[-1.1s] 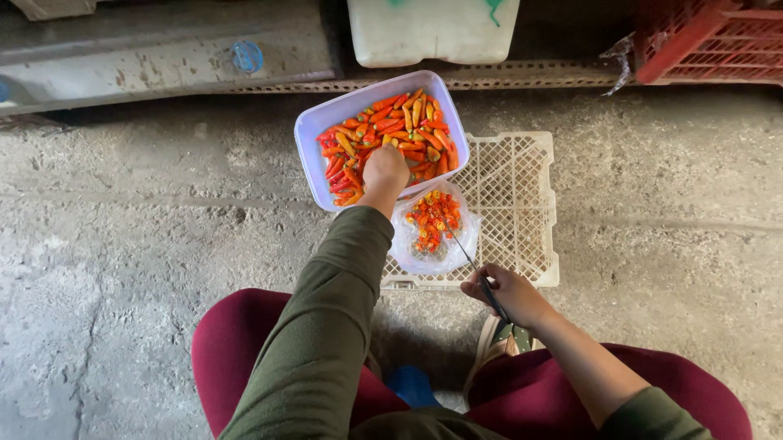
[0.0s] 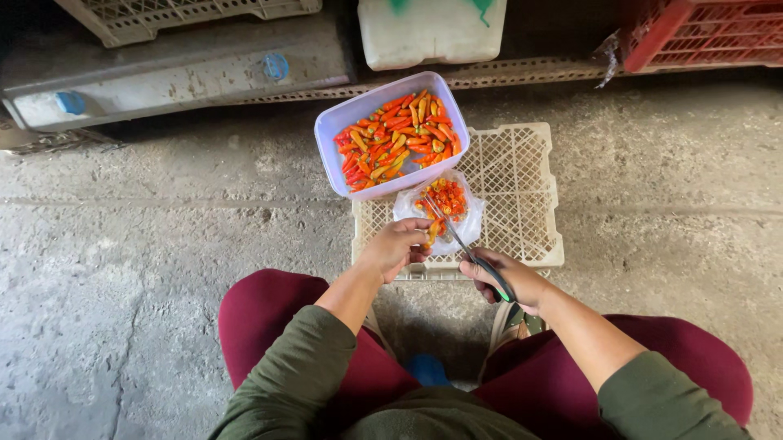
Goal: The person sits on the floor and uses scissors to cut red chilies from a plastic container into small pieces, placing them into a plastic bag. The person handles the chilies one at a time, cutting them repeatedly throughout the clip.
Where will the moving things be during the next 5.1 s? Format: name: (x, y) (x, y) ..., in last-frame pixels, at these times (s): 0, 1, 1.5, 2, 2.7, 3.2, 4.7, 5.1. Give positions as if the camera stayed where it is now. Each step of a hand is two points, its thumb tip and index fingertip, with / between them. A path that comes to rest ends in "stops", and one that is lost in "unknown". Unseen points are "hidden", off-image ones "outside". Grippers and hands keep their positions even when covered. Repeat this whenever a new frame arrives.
right hand: (462, 266)/(461, 268) (456, 268)/(456, 275) (457, 270)/(459, 278) (455, 272)/(459, 281) (454, 271)/(457, 280) (451, 273)/(457, 285) (450, 274)/(455, 282) (449, 275)/(452, 281)

